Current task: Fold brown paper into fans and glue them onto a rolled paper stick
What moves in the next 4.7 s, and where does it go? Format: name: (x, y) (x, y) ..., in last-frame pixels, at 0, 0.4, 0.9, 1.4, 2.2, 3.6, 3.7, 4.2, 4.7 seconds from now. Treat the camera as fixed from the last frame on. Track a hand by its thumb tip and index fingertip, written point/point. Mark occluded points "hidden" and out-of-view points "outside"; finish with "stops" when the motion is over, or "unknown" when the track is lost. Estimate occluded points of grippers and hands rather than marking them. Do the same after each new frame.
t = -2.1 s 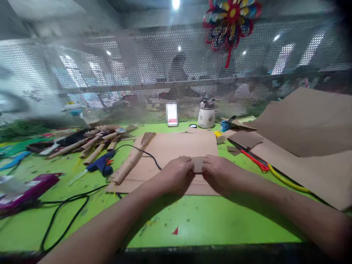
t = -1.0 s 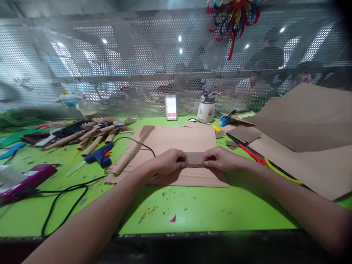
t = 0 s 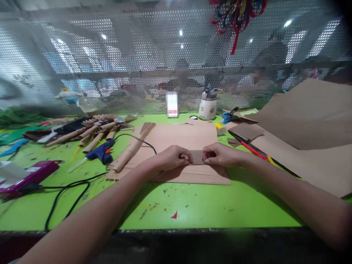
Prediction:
small folded brown paper piece: (197, 157) (198, 157) (195, 156) (195, 156) (196, 156) (199, 156) (199, 158) (201, 166) (198, 172)
left hand: (188, 162)/(191, 163) (188, 163)/(193, 162) (191, 163)/(194, 166) (189, 166)/(195, 167) (185, 167)/(187, 170) (192, 163)/(193, 163) (193, 162)/(194, 162) (194, 162)/(198, 165) (188, 163)/(191, 166)
right hand: (207, 163)/(206, 163) (208, 162)/(205, 163) (206, 163)/(199, 160) (206, 164)/(200, 166) (217, 165)/(208, 169) (206, 163)/(204, 166) (206, 164)/(201, 165) (211, 163)/(205, 167) (207, 163)/(207, 169)

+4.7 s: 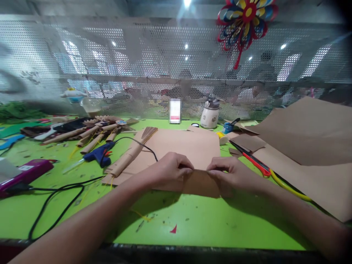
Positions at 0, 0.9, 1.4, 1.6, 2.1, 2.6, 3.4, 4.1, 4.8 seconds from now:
small folded brown paper piece: (200, 182) (200, 181) (201, 181) (202, 182) (202, 181) (204, 183) (201, 183) (203, 189) (204, 192)
left hand: (191, 172)/(193, 175) (198, 170)/(197, 173) (198, 172)/(197, 176) (195, 176)/(197, 177) (191, 178)/(197, 177) (196, 181)/(195, 182) (203, 166)/(193, 177) (205, 177)/(198, 186) (204, 182)/(199, 189)
right hand: (210, 173)/(209, 179) (205, 172)/(202, 175) (207, 171)/(207, 176) (209, 173)/(210, 177) (216, 177)/(213, 179) (218, 180)/(217, 182) (212, 176)/(212, 181) (208, 178)/(209, 181) (211, 183)/(210, 186)

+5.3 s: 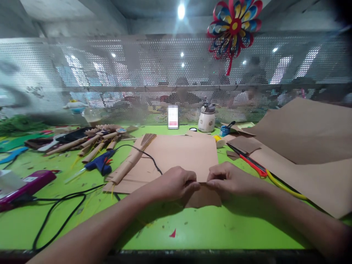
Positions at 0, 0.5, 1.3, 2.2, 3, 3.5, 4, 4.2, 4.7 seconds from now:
small folded brown paper piece: (202, 194) (203, 200) (205, 187) (199, 173) stops
left hand: (200, 186)/(193, 192) (203, 192)/(201, 199) (198, 181)/(198, 185) (194, 180)/(194, 181) (192, 175)/(191, 178) (193, 176)/(193, 178) (193, 176)/(192, 177) (194, 176)/(194, 177) (197, 179)/(201, 178)
right hand: (209, 185)/(212, 190) (208, 188)/(209, 193) (210, 179)/(211, 184) (207, 178)/(205, 182) (209, 175)/(209, 178) (210, 176)/(210, 176) (211, 176)/(212, 177) (211, 176)/(212, 176) (211, 175)/(207, 175)

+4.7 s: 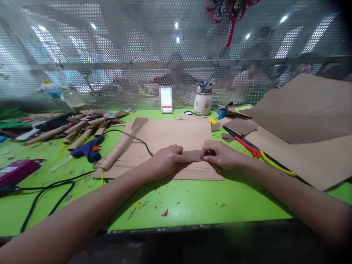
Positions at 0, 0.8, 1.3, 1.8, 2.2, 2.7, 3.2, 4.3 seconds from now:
left hand: (189, 162)/(193, 161) (182, 166)/(188, 164) (183, 165)/(186, 166) (178, 166)/(180, 169) (181, 164)/(175, 170) (187, 161)/(186, 162) (186, 151)/(188, 156) (192, 157)/(188, 161)
right hand: (204, 157)/(200, 158) (206, 163)/(199, 164) (205, 164)/(201, 164) (209, 161)/(206, 166) (208, 163)/(209, 167) (202, 162)/(202, 165) (208, 153)/(203, 157) (195, 157)/(193, 160)

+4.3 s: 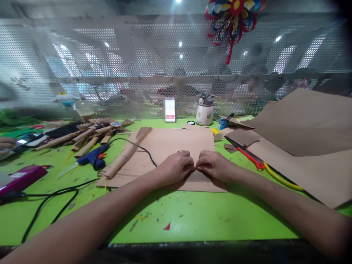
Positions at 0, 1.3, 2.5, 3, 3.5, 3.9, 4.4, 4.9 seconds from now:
left hand: (195, 167)/(192, 171) (185, 169)/(187, 172) (184, 172)/(183, 173) (191, 161)/(190, 171) (194, 169)/(189, 178) (192, 172)/(193, 174) (196, 171)/(197, 173) (194, 177)/(194, 176)
right hand: (198, 167)/(196, 170) (206, 168)/(202, 172) (207, 165)/(201, 162) (203, 173)/(201, 173) (201, 170)/(196, 166) (202, 171)/(202, 175) (204, 170)/(205, 171) (201, 169)/(205, 178)

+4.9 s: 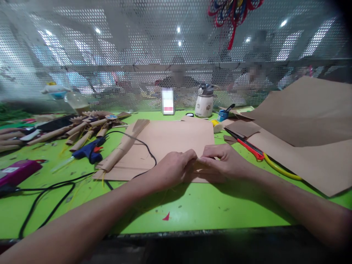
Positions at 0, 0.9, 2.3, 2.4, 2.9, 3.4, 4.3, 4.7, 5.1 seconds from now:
small folded brown paper piece: (199, 166) (198, 164) (196, 151) (196, 150) (195, 160) (195, 161) (195, 163) stops
left hand: (193, 169)/(192, 168) (192, 163)/(189, 171) (188, 151)/(195, 150) (187, 152)/(196, 150) (190, 164)/(192, 166) (190, 163)/(190, 166) stops
right hand: (200, 161)/(203, 169) (205, 158)/(212, 162) (207, 151)/(200, 153) (206, 153)/(201, 154) (203, 163)/(201, 167) (200, 163)/(201, 168) (204, 162)/(202, 165) (206, 162)/(203, 164) (206, 162)/(205, 164)

